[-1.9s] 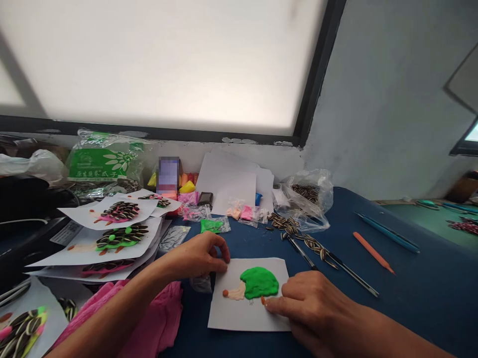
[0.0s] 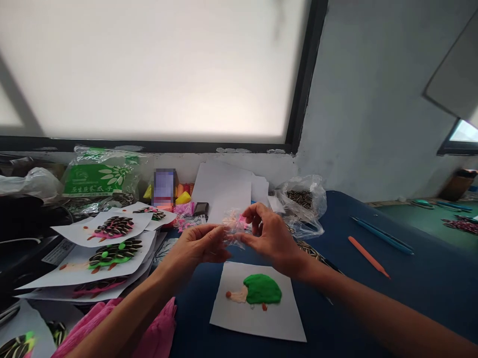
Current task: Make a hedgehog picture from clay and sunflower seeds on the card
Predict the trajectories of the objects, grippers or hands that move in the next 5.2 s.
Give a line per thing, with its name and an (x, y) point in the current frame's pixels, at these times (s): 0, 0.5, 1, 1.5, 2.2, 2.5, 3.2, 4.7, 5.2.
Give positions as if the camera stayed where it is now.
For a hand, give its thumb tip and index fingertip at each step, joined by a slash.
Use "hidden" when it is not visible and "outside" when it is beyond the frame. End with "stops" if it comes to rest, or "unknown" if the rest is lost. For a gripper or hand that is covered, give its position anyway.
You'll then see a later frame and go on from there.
small clear bag of brown clay: (234, 234) (229, 234) (231, 235) (234, 237) (230, 242) (233, 243) (230, 235) (234, 242) (233, 246)
left hand: (229, 225)/(230, 238) (229, 222)/(223, 243) (238, 239)/(241, 242) (231, 226)/(240, 228) (235, 228)/(229, 251) (235, 234)/(233, 242) (232, 226)/(230, 228) (236, 239)/(228, 242) (239, 242)/(232, 236)
right hand: (236, 234)/(244, 223) (238, 235)/(231, 240) (236, 233)/(236, 238) (238, 235)/(232, 243) (235, 246)/(231, 245) (240, 238)/(238, 238) (238, 232)/(234, 230) (239, 239)/(232, 242) (236, 246)/(225, 252)

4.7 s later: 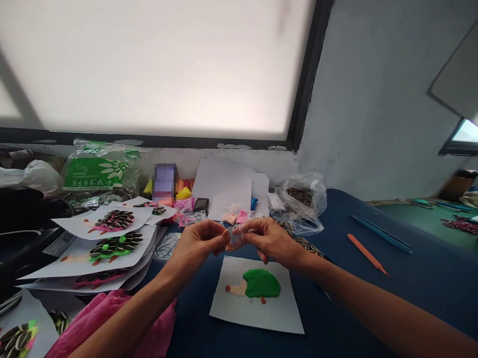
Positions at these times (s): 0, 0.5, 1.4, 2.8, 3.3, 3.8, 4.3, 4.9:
small clear bag of brown clay: (234, 238) (233, 241) (233, 238) (231, 240) (233, 237) (228, 237) (213, 244) (208, 261)
left hand: (236, 234)/(228, 237) (239, 237)/(232, 231) (237, 235)/(233, 231) (239, 238)/(228, 229) (241, 236)/(227, 229) (239, 230)/(235, 229) (225, 229)/(228, 222) (240, 227)/(233, 242)
right hand: (239, 234)/(232, 237) (236, 242)/(224, 246) (239, 237)/(229, 242) (235, 242)/(225, 244) (236, 240)/(235, 244) (240, 231)/(240, 239) (240, 224)/(233, 226) (238, 233)/(225, 234)

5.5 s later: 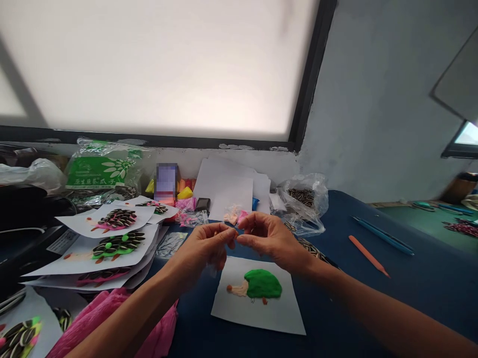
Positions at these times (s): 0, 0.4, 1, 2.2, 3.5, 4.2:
small brown clay leg piece: (237, 235) (239, 234) (240, 233) (257, 252) (253, 290) (253, 291)
left hand: (238, 228)/(233, 246) (243, 225)/(239, 259) (245, 234)/(239, 253) (237, 256)/(240, 253) (218, 259)/(224, 258) (218, 259)/(224, 258)
right hand: (235, 238)/(239, 233) (233, 237)/(235, 237) (238, 233)/(236, 233) (255, 249)/(257, 256) (258, 286)/(255, 296) (259, 292)/(254, 296)

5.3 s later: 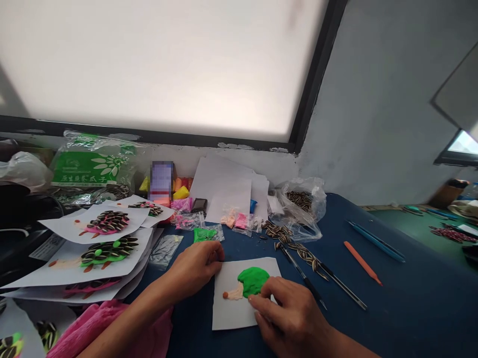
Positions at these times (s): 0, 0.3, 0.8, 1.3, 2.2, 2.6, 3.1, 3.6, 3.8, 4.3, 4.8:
left hand: (214, 264)/(220, 263) (214, 264)/(220, 263) (214, 264)/(220, 264) (214, 264)/(220, 262) (214, 251)/(220, 251) (219, 310)/(231, 312) (222, 311)/(236, 318) (223, 310)/(236, 315) (221, 311)/(235, 316) stops
right hand: (261, 305)/(251, 306) (261, 305)/(257, 317) (260, 305)/(258, 319) (260, 309)/(249, 314) (266, 285)/(259, 294) (262, 308)/(251, 313) (258, 309)/(250, 317) (260, 309)/(254, 320) (272, 298)/(262, 311) (273, 303)/(259, 308) (265, 320)/(256, 315)

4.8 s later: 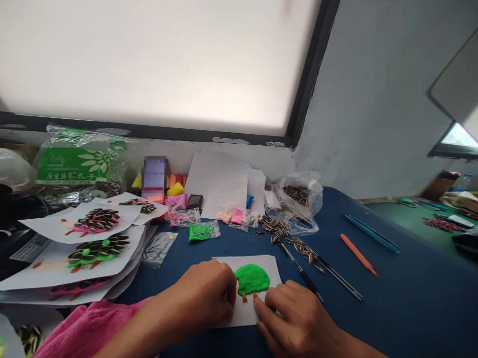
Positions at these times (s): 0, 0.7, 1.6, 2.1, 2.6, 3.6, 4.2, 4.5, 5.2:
left hand: (216, 306)/(230, 313) (216, 305)/(231, 313) (216, 305)/(231, 313) (217, 307)/(230, 314) (216, 305)/(233, 292) (208, 318)/(241, 264) stops
right hand: (262, 314)/(253, 309) (266, 308)/(256, 308) (265, 308)/(262, 316) (265, 311)/(257, 309) (266, 303)/(257, 303) (260, 320)/(249, 309) (258, 323)/(246, 310) (258, 324)/(248, 307) (259, 323)/(246, 305)

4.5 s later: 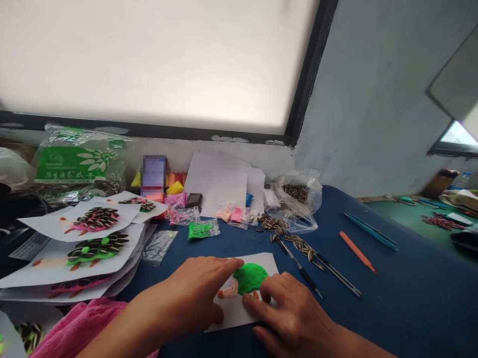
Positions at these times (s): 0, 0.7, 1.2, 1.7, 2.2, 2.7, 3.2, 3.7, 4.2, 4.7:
small clear bag of brown clay: hidden hidden hidden hidden hidden (219, 246) (224, 235) (225, 230) (233, 237) (231, 242)
small bag of green clay: (201, 230) (201, 230) (201, 230) (201, 230) (201, 230) hidden hidden hidden (214, 236) (236, 242)
left hand: (207, 313)/(241, 264) (208, 315)/(242, 265) (206, 314)/(242, 266) (206, 312)/(243, 267) (211, 311)/(245, 264) (225, 232)/(231, 218) (235, 222)/(233, 209) (227, 225)/(219, 225) (206, 235)/(210, 231) (196, 231)/(199, 220)
right hand: (257, 321)/(247, 304) (258, 320)/(246, 302) (258, 320)/(245, 305) (264, 308)/(254, 302) (260, 318)/(249, 299) (267, 288)/(277, 308) (228, 236)/(230, 248) (238, 231)/(244, 241) (251, 232)/(254, 243) (254, 228)/(248, 232)

